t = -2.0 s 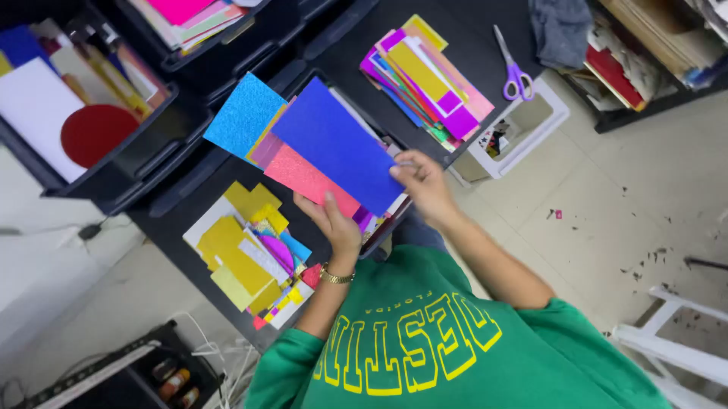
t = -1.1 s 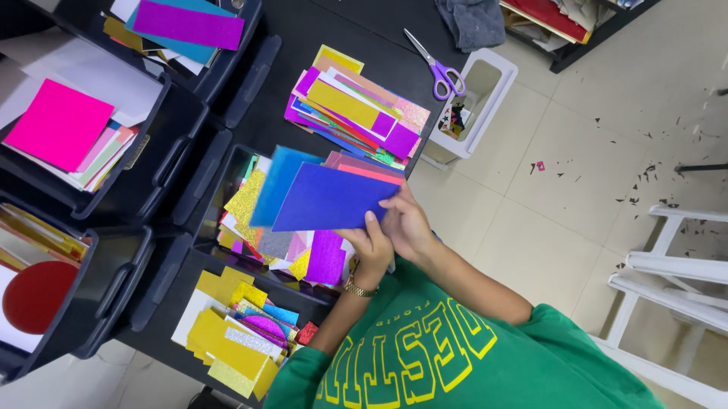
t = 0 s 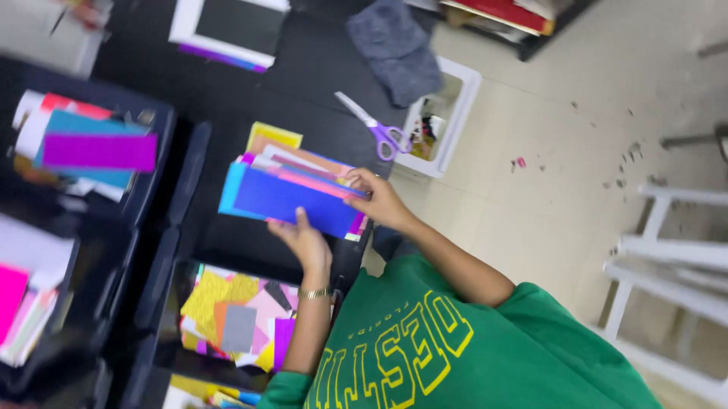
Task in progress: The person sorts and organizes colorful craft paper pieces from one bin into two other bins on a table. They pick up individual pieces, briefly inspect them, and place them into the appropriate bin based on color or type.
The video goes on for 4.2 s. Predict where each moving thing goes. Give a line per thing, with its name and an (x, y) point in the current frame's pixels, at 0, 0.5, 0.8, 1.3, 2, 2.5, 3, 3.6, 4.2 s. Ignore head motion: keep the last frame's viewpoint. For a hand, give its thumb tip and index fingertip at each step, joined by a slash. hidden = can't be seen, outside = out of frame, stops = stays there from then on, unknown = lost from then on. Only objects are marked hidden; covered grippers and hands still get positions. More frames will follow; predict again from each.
gray glitter paper square: (238, 328) (238, 328) (238, 328) (238, 328) (238, 328) (238, 328) (238, 328) (238, 328) (233, 314)
purple paper rectangle: (283, 343) (283, 343) (283, 343) (283, 343) (283, 343) (283, 343) (283, 343) (290, 344) (280, 368)
left hand: (301, 205)/(267, 211) (292, 207)/(248, 213) (306, 208)/(291, 188) (319, 239)/(297, 216) (343, 391)/(322, 366) (339, 380)/(331, 364) (336, 390)/(334, 374) (295, 382)/(293, 363) (230, 340)/(213, 328)
right hand: (345, 202)/(344, 175) (329, 194)/(316, 185) (329, 191)/(319, 184) (450, 214)/(451, 204) (454, 342)/(450, 342) (478, 328)/(473, 332) (481, 339)/(480, 336) (337, 303)/(329, 299) (301, 329)/(294, 333)

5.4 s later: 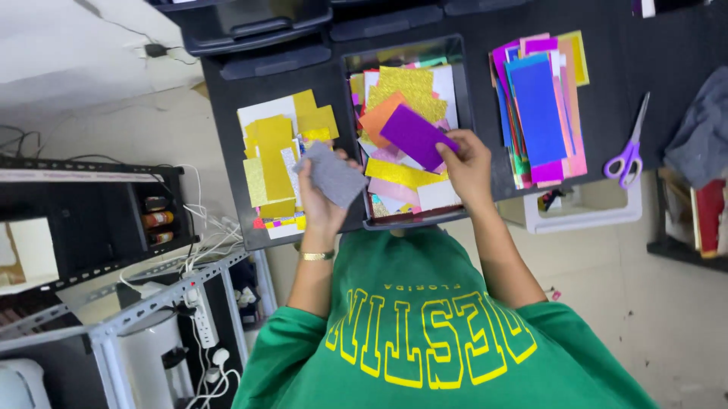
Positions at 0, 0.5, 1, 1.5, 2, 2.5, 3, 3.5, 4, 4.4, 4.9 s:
gray glitter paper square: (332, 174) (359, 192) (364, 184) (323, 189) (355, 186) (379, 165) (366, 163) (355, 160) (378, 148) (384, 165) (344, 155)
purple paper rectangle: (417, 137) (390, 154) (363, 153) (321, 161) (366, 160) (381, 152) (377, 154) (365, 150) (385, 143) (384, 156) (345, 146)
small gold paper with white back: hidden hidden hidden (429, 199) (429, 192) (380, 192) (365, 189) (356, 186) (371, 191) hidden hidden
small purple paper with pale back: hidden hidden (462, 176) (462, 176) (462, 176) (462, 176) (462, 176) (470, 173) (387, 180) (365, 179) (337, 174)
left hand: (306, 159)/(331, 145) (341, 171)/(345, 162) (369, 170)/(360, 164) (326, 180)/(310, 176) (358, 189)/(336, 170) (381, 186)/(373, 163) (365, 186)/(347, 161) (355, 183)/(336, 157) (371, 172)/(374, 152) (377, 183)/(355, 172) (343, 178)/(310, 165)
right hand: (436, 146)/(441, 137) (415, 165)/(422, 145) (398, 190)/(398, 167) (443, 192)/(433, 176) (446, 193)/(437, 184) (394, 200)/(384, 200) (468, 185)/(468, 147) (476, 187)/(476, 169) (409, 193)/(395, 187) (419, 174)/(406, 152) (414, 175)/(425, 144)

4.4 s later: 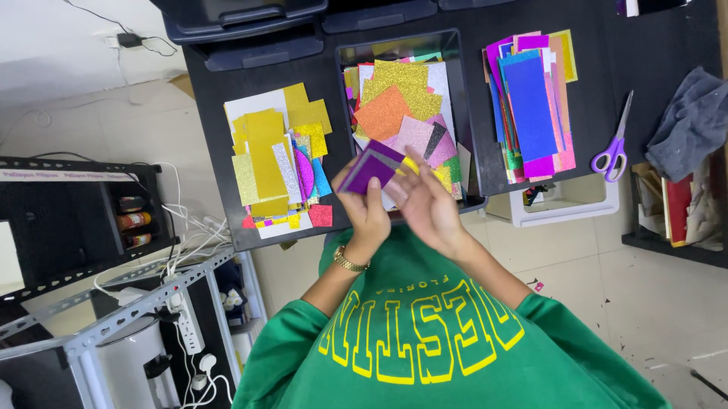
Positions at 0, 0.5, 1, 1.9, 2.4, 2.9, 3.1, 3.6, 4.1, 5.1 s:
gray glitter paper square: (384, 160) (342, 150) (361, 142) (373, 159) (268, 153) (302, 133) (352, 133) hidden hidden (428, 123)
purple paper rectangle: (387, 151) (343, 141) (359, 130) (394, 145) (272, 137) (316, 119) (351, 125) (365, 136) (380, 148) (433, 114)
small purple paper with pale back: (369, 175) (337, 170) (354, 165) (297, 164) (268, 163) (303, 141) hidden hidden hidden (435, 130)
small pink paper rectangle: hidden hidden (468, 139) (382, 171) (297, 171) (327, 156) (361, 160) hidden hidden (440, 158)
gold glitter paper strip: (410, 170) (410, 170) (410, 170) (399, 164) (395, 162) (433, 124) (425, 130) (445, 142) (471, 149) (497, 151)
light pink paper strip: (407, 188) (407, 188) (407, 188) (396, 183) (392, 181) (404, 141) (390, 140) (398, 148) (424, 141) (447, 98)
left hand: (377, 179)/(355, 168) (341, 174)/(307, 161) (350, 170)/(335, 153) (389, 178)/(368, 165) (299, 179)/(258, 175) (324, 164)/(301, 145) (363, 167)/(354, 147) (413, 175)/(386, 151) (406, 171)/(394, 153) (421, 156)/(423, 143)
right hand: (420, 169)/(406, 147) (412, 171)/(422, 139) (480, 145)/(477, 139) (427, 162)/(410, 158) (410, 187)/(423, 159) (431, 154)/(431, 143) (414, 159)/(420, 144) (433, 169)/(444, 152) (448, 173)/(456, 163) (465, 171)/(476, 157)

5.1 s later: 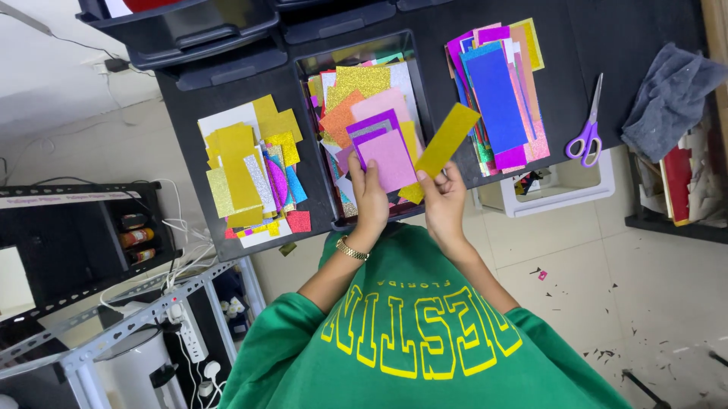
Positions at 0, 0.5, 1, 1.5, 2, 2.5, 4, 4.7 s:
gray glitter paper square: (373, 128) (388, 132) (356, 137) (366, 148) (362, 157) (267, 188) hidden hidden
purple paper rectangle: (377, 119) (391, 123) (359, 123) (369, 135) (368, 143) (264, 173) (325, 129) (332, 131)
small purple paper with pale back: (372, 136) (387, 140) (357, 147) hidden hidden hidden hidden hidden
small pink paper rectangle: (389, 161) (401, 166) (384, 156) (388, 154) (386, 163) (304, 194) hidden hidden
gold glitter paper strip: (440, 151) (421, 133) (373, 112) (335, 157) (329, 157) (234, 186) (293, 115) (286, 123)
light pink paper strip: (379, 106) (385, 112) (333, 129) (353, 132) (352, 139) (247, 168) (317, 112) (313, 116)
long black paper strip: (374, 175) (374, 175) (374, 175) (374, 175) (374, 175) (374, 175) (336, 165) (325, 159)
white glitter paper strip: (363, 183) (363, 183) (363, 183) (363, 183) (363, 183) (363, 183) (328, 187) (345, 156)
left hand: (370, 161)/(372, 148) (385, 167)/(386, 150) (369, 167)/(355, 151) (375, 170)/(339, 154) (383, 175)/(345, 157) (304, 198)/(265, 200) (323, 184)/(306, 155) (322, 190)/(309, 164)
right hand: (420, 171)/(430, 157) (421, 172)/(414, 156) (411, 172)/(422, 155) (416, 162)/(412, 141) (400, 173)/(422, 130) (413, 170)/(422, 142) (331, 180)/(328, 156) (331, 169)/(343, 178)

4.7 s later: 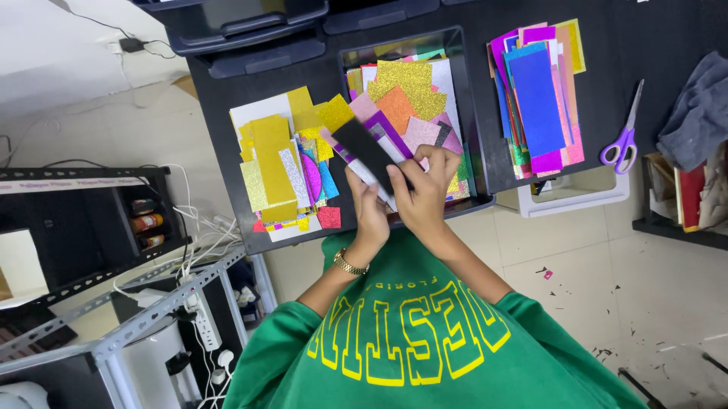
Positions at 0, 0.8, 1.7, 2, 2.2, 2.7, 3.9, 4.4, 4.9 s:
purple paper rectangle: (382, 124) (296, 139) (362, 128) (331, 133) (330, 132) (376, 135) (381, 143) (321, 142) (219, 164)
gold glitter paper strip: (336, 114) (241, 141) (314, 118) (273, 126) (273, 125) (335, 110) (342, 117) (277, 126) (162, 154)
light pink paper strip: (364, 107) (264, 130) (339, 111) (300, 115) (297, 114) (361, 111) (366, 114) (301, 118) (186, 142)
long black paper strip: (366, 151) (291, 174) (318, 136) (279, 144) (276, 144) (332, 128) (338, 132) (277, 144) hidden
white glitter paper strip: (390, 150) (320, 165) (373, 156) (348, 159) (344, 159) (379, 168) (381, 167) (334, 174) (236, 189)
black glitter paper strip: hidden (402, 176) (342, 161) (320, 165) (317, 164) (353, 165) (358, 168) (307, 174) (206, 192)
light pink glitter sheet: (421, 134) (421, 134) (421, 134) (411, 155) (412, 159) (449, 112) hidden hidden hidden
mauve pink glitter sheet: (452, 137) (452, 137) (452, 137) (452, 137) (452, 137) (452, 137) (452, 137) (400, 157) (415, 153)
left hand: (369, 184)/(355, 157) (309, 186)/(275, 176) (358, 189)/(345, 171) (342, 175)/(304, 157) (340, 175)/(299, 159) (355, 178)/(335, 153) (367, 182)/(356, 158) (316, 189)/(302, 171) (225, 204)/(193, 194)
right hand: (391, 165)/(400, 174) (416, 196)/(425, 174) (364, 176)/(372, 172) (418, 152)/(432, 120) (419, 156)/(431, 127) (494, 103)/(507, 90) (378, 179)/(380, 153) (419, 164)/(406, 128) (435, 144)/(429, 141)

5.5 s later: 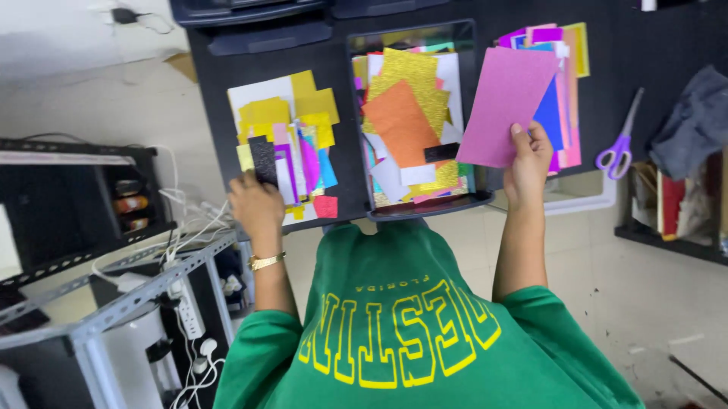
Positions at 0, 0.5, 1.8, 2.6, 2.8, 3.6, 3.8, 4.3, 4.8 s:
mauve pink glitter sheet: (505, 107) (430, 118) (541, 93) stops
small black glitter scrap: (441, 152) hidden (434, 149) (285, 156) (257, 163) (257, 171) stops
orange glitter sheet: (402, 123) (402, 123) (402, 123) (396, 126) (394, 131) (362, 182) (347, 205) (321, 224) (582, 97)
left hand: (267, 188)/(250, 174) (422, 142)/(414, 122) (417, 169)/(416, 163) (286, 161)/(284, 149) (257, 168)/(247, 158) (335, 177)/(332, 168) (323, 194)/(317, 189) (296, 208)/(294, 224) (378, 125)/(384, 124)
right hand: (517, 125)/(519, 120) (450, 139)/(451, 129) (440, 148)/(429, 136) (399, 151)/(423, 119) (402, 158)/(428, 110) (390, 186)/(397, 172) (396, 190)/(403, 184) (393, 239)/(396, 242) (606, 98)/(611, 91)

